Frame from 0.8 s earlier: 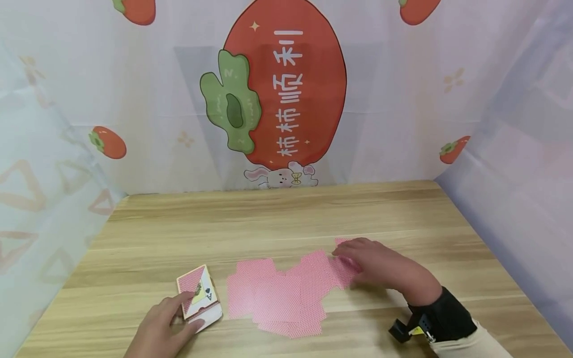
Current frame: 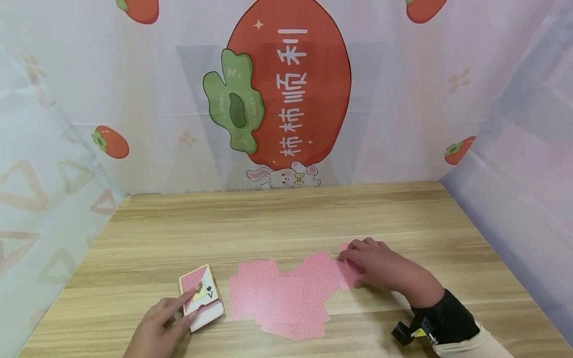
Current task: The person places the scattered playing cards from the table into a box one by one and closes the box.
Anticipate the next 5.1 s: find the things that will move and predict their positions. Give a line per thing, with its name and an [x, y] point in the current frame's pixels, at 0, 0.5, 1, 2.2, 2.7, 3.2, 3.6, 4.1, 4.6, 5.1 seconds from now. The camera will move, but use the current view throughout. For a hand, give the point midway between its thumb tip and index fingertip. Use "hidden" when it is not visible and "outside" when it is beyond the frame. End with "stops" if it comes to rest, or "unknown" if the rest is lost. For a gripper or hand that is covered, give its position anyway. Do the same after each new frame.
playing card box: [200, 291] [203, 290] [204, 294] [219, 283] [246, 257] [253, 255] [252, 253] [259, 257] [270, 265] [263, 262]
red-backed playing card: [349, 273] [351, 271] [352, 271] [320, 285] [291, 297] [280, 301] [271, 293] [269, 279] hidden hidden
left hand: [189, 305] [191, 303] [193, 310] [210, 302] [241, 276] [245, 272] [246, 271] [254, 276] [264, 285] [257, 281]
right hand: [344, 274] [344, 274] [345, 275] [321, 285] [296, 296] [285, 299] [282, 296] [284, 287] [280, 272] [315, 246]

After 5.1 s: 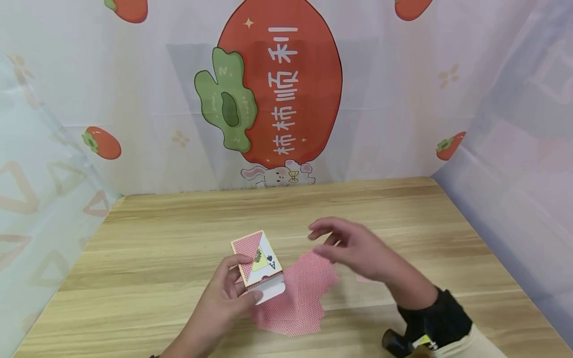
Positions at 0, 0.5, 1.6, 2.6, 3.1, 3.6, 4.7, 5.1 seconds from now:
playing card box: [257, 260] [253, 257] [248, 254] [247, 251] [248, 252] [250, 253] [262, 260] [269, 266]
red-backed playing card: [371, 272] [371, 272] [375, 269] [359, 276] [335, 294] [305, 304] [278, 305] [277, 295]
left hand: [251, 279] [247, 276] [241, 273] [240, 267] [240, 271] [243, 272] [255, 279] [260, 287]
right hand: [308, 243] [355, 230] [372, 271] [368, 277] [335, 296] [313, 305] [291, 313] [295, 308]

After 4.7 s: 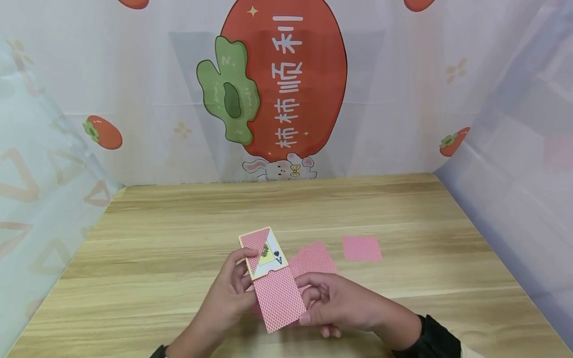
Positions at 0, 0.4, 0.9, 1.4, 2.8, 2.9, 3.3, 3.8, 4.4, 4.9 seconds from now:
playing card box: [263, 254] [270, 260] [281, 269] [265, 258] [260, 253] stops
red-backed playing card: [362, 249] [362, 249] [362, 249] hidden [360, 251] [360, 252] [361, 258] [361, 262] [361, 254] [351, 250]
left hand: [256, 272] [261, 280] [273, 292] [258, 277] [252, 273] stops
right hand: [292, 307] [296, 302] [298, 285] [335, 241] [355, 256] [356, 256] [355, 261] [355, 264] [356, 252] [344, 245]

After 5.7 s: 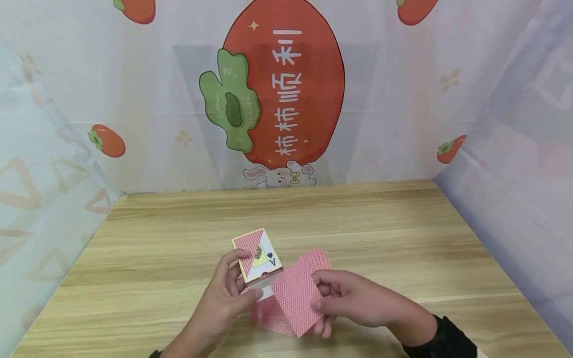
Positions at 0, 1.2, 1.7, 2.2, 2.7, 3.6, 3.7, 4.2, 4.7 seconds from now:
playing card box: [257, 257] [271, 266] [278, 273] [269, 266] [259, 258] stops
red-backed playing card: [299, 301] [280, 291] hidden hidden hidden hidden hidden hidden hidden
red-backed playing card: hidden hidden hidden hidden [318, 274] [314, 273] [315, 272] [330, 258] [343, 253]
red-backed playing card: hidden hidden hidden hidden hidden hidden hidden [319, 292] [333, 294]
left hand: [250, 275] [261, 287] [269, 295] [261, 286] [251, 280] stops
right hand: [307, 306] [292, 306] [300, 292] [317, 259] [320, 259] [300, 300] [302, 298] [319, 280] [339, 255]

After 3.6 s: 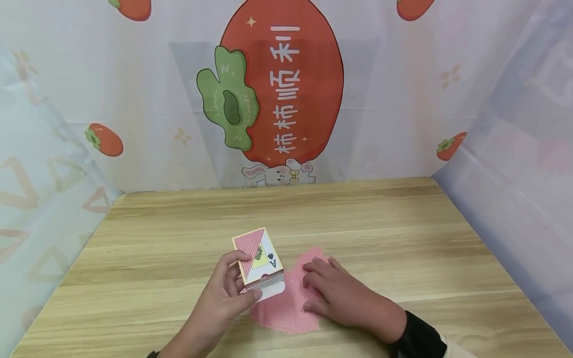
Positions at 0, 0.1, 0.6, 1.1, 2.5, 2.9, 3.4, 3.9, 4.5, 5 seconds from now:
red-backed playing card: [313, 271] [314, 270] [329, 256] [343, 251] [351, 256] [349, 252] [349, 245] [322, 272] [290, 315] [286, 309]
red-backed playing card: hidden hidden [319, 291] [333, 293] stops
right hand: [300, 298] [302, 297] [319, 279] [339, 253] [353, 254] [352, 252] [349, 241] [322, 271] [299, 312] [295, 310]

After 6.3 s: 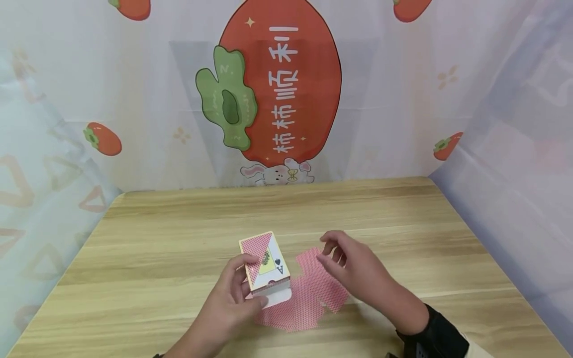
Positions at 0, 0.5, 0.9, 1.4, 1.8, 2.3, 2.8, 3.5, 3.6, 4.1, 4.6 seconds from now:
playing card box: [264, 262] [254, 253] [254, 253] [255, 254] [255, 254] [255, 254] [255, 255] [254, 254] [254, 254] [257, 256] [263, 260]
red-backed playing card: [330, 289] [331, 288] [327, 279] [331, 275] [330, 272] [329, 265] [328, 260] [314, 283] [307, 290] [289, 312] [281, 310]
right hand: [316, 252] [320, 273] [321, 280] [328, 278] [329, 276] [331, 266] [329, 257] [309, 280] [305, 286] [294, 312] [285, 314]

